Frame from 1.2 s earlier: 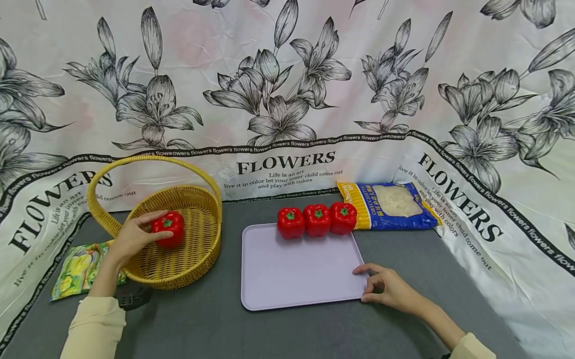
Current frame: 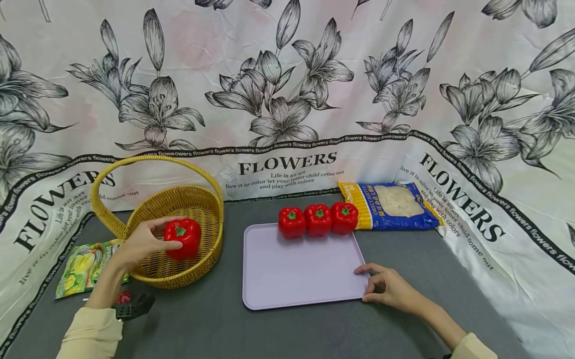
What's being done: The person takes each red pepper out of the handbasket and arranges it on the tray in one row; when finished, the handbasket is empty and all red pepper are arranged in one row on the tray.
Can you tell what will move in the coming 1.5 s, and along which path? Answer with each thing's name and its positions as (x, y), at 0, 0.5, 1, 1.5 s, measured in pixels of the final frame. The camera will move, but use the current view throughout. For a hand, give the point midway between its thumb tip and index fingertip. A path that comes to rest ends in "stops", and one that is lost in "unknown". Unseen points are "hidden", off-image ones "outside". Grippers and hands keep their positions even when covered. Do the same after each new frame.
red bell pepper: (182, 238) (201, 235) (247, 229) (257, 225)
left hand: (191, 230) (207, 226) (253, 221) (266, 218)

